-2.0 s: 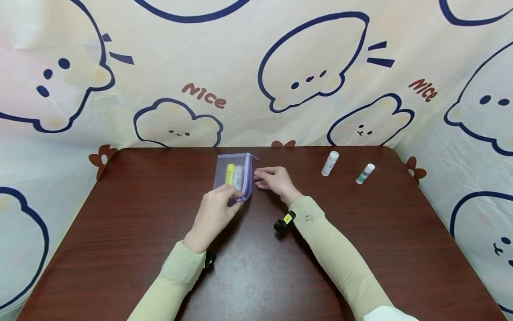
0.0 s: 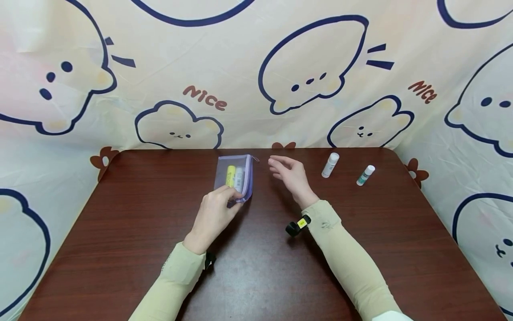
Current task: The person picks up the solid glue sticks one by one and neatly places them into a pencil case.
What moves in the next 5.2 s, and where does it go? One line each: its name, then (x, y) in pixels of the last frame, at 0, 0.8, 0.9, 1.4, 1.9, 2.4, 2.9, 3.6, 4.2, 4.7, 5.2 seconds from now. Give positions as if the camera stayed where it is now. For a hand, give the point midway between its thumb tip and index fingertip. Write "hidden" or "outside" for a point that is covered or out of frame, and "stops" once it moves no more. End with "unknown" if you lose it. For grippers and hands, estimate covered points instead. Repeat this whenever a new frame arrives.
right hand: (265, 159) (278, 154) (281, 153) (290, 150) (300, 146) (314, 141) (328, 138) (338, 142) (336, 149) (332, 156) (326, 162)

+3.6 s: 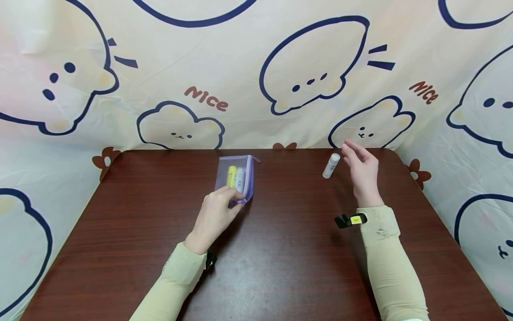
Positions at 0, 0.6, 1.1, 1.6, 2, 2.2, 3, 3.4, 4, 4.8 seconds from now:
right hand: (339, 143) (337, 150) (332, 156) (327, 163) (325, 165) (325, 165) (325, 165) (325, 164) (324, 164) (320, 161)

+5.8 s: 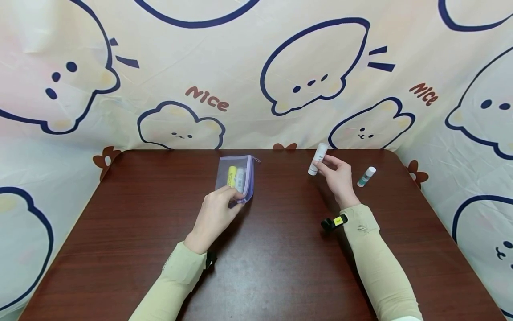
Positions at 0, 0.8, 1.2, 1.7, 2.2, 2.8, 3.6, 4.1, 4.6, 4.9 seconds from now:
large white glue stick: (317, 160) (310, 159) (304, 160) (298, 161) (290, 162) (279, 164) (267, 166) (262, 169) (256, 175) (255, 177)
right hand: (312, 158) (304, 158) (299, 158) (292, 159) (285, 160) (274, 161) (262, 164) (257, 167) (251, 172) (250, 174)

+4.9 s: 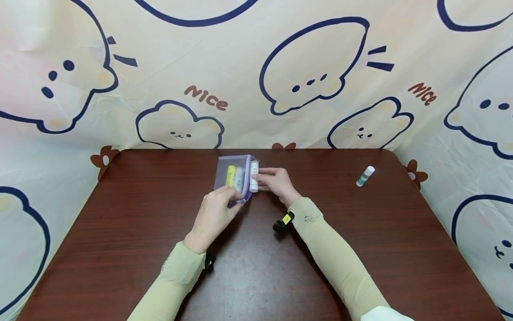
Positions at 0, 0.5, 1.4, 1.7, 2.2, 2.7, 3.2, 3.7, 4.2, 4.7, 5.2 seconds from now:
right hand: (249, 173) (248, 174) (252, 166) (254, 164) (259, 162) (269, 158) (280, 153) (290, 150) (303, 146) (314, 144) (327, 142)

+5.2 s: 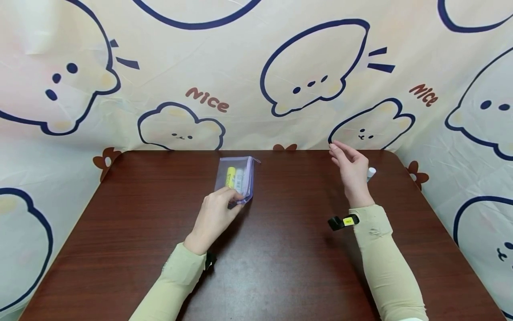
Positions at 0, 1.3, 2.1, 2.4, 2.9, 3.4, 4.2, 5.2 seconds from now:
right hand: (327, 143) (364, 141) (378, 146) (377, 150) (371, 160) (366, 168) (362, 177) (361, 176)

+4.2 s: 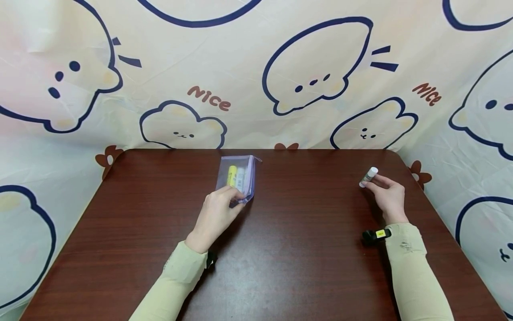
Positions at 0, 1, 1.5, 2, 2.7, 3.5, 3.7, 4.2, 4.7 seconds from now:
green and white glue stick: (369, 177) (368, 176) (366, 174) (363, 171) (352, 166) (335, 162) (331, 162) (321, 159) (312, 155)
right hand: (363, 177) (363, 176) (362, 173) (358, 170) (347, 164) (331, 161) (326, 161) (317, 158) (308, 154)

